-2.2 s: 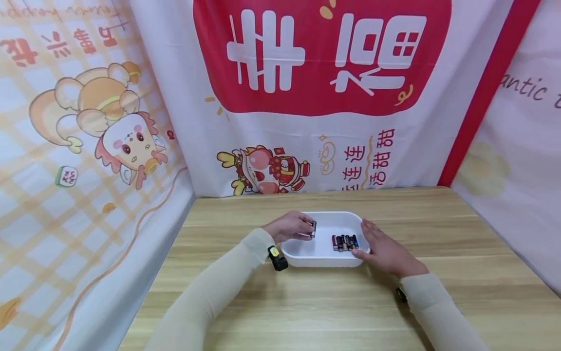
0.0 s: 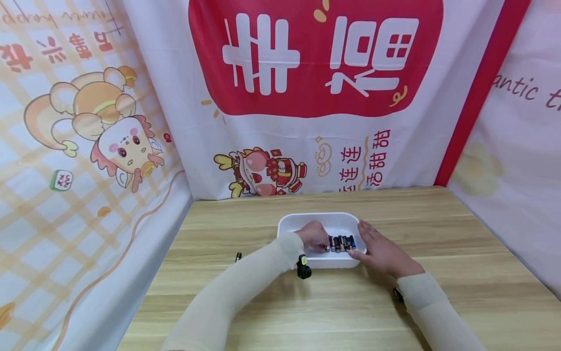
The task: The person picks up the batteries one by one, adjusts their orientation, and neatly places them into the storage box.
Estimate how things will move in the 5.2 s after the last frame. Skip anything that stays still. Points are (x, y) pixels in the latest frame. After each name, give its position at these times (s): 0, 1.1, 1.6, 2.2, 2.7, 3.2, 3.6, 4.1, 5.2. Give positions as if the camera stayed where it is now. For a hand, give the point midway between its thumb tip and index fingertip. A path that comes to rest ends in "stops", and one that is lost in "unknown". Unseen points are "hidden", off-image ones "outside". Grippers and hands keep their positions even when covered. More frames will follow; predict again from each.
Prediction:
left hand: (323, 244) (322, 243) (315, 242) (293, 235) (278, 234) (262, 241) (246, 249) (235, 253) (242, 254)

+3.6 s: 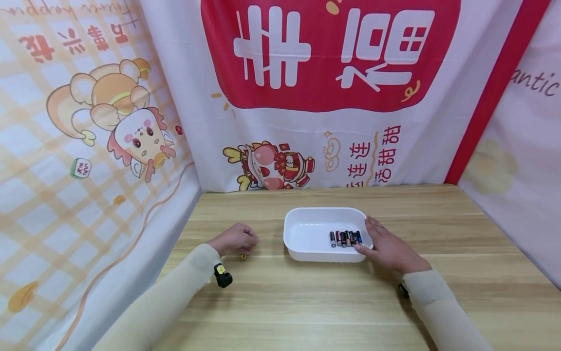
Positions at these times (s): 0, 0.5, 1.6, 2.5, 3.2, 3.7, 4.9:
black and copper battery: (244, 254) (244, 253) (250, 248) (269, 231) (290, 225) (305, 221) (322, 233)
left hand: (254, 242) (243, 246) (249, 247) (268, 226) (288, 221) (302, 217) (318, 232)

